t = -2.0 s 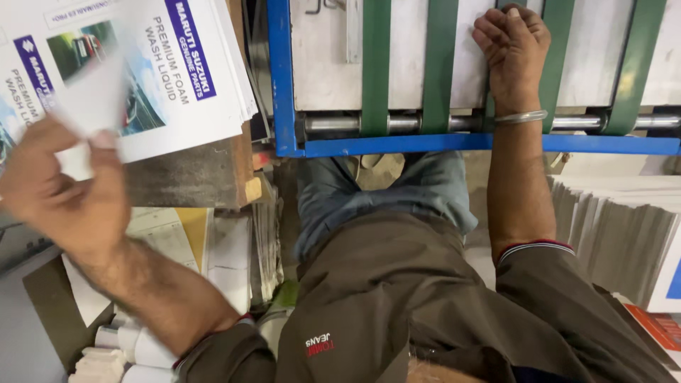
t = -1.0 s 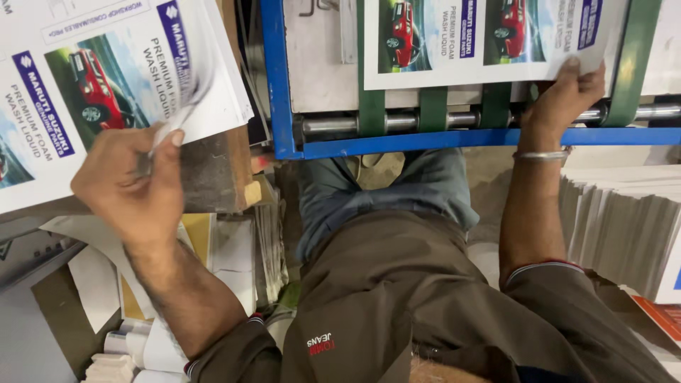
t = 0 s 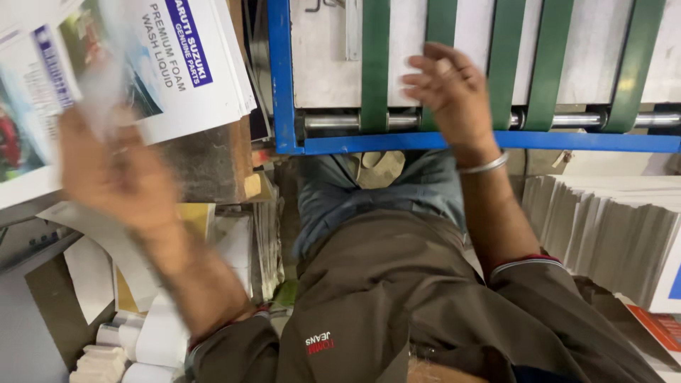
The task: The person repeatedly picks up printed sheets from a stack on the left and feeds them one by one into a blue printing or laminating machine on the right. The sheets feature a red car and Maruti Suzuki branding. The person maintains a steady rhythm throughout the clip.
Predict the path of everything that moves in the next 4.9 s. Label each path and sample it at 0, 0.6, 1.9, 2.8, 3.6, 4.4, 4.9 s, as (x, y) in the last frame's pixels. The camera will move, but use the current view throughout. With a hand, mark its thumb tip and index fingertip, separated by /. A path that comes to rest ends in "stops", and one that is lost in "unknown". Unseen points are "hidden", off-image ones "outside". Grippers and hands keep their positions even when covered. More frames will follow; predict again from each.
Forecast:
printed sheet with red cars: (48, 80) (445, 41) hidden hidden hidden hidden hidden
printed sheet with red cars: (170, 59) (170, 59) (75, 117) (472, 41) outside hidden hidden
printed sheet with red cars: hidden hidden hidden (72, 99) (116, 91) (490, 45) (457, 27)
printed sheet with red cars: hidden hidden hidden hidden outside (72, 84) (70, 84)
left hand: (123, 107)/(114, 101) (192, 128)/(185, 111) (255, 93)/(231, 87) (184, 129)/(172, 97) (239, 129)/(228, 100) (158, 102)/(135, 109) (192, 107)/(178, 87)
right hand: (439, 65)/(429, 46) (523, 54)/(545, 52) (424, 100)/(402, 69) (546, 106)/(553, 90) (452, 86)/(437, 59) (544, 108)/(552, 93) (518, 76)/(519, 69)

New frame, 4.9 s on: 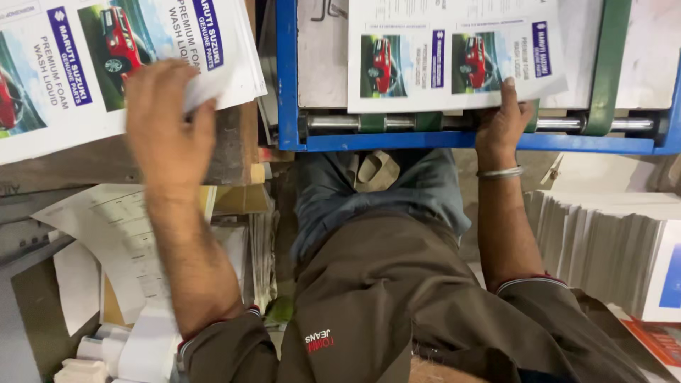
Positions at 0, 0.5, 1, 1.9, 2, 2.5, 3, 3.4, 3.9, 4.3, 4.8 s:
printed sheet with red cars: (452, 37) (490, 8) hidden hidden hidden hidden hidden hidden hidden hidden hidden
printed sheet with red cars: (96, 59) (269, 75) (467, 45) (450, 41) (448, 31) (475, 5) hidden hidden hidden hidden hidden
printed sheet with red cars: hidden (53, 77) (98, 62) (101, 58) (97, 59) (284, 66) (466, 46) (447, 65) (442, 42) (442, 42) hidden
printed sheet with red cars: hidden hidden hidden hidden hidden (64, 64) (92, 57) (84, 42) (76, 66) (212, 86) (425, 57)
left hand: (203, 95)/(191, 76) (382, 143)/(376, 100) (214, 79)/(199, 83) (226, 75)/(206, 68) (220, 77)/(201, 64) (380, 141)/(382, 108) (197, 79)/(189, 82) (130, 77)/(114, 74) (154, 71)/(146, 83) (356, 88)/(361, 79) (166, 113)/(152, 80)
right hand: (510, 83)/(510, 77) (394, 97)/(384, 79) (521, 91)/(537, 75) (509, 84)/(502, 77) (502, 89)/(494, 83) (396, 101)/(387, 80) (516, 96)/(527, 77) (499, 142)/(508, 126) (486, 104)/(477, 97) (420, 108)/(401, 86) (531, 73)/(537, 54)

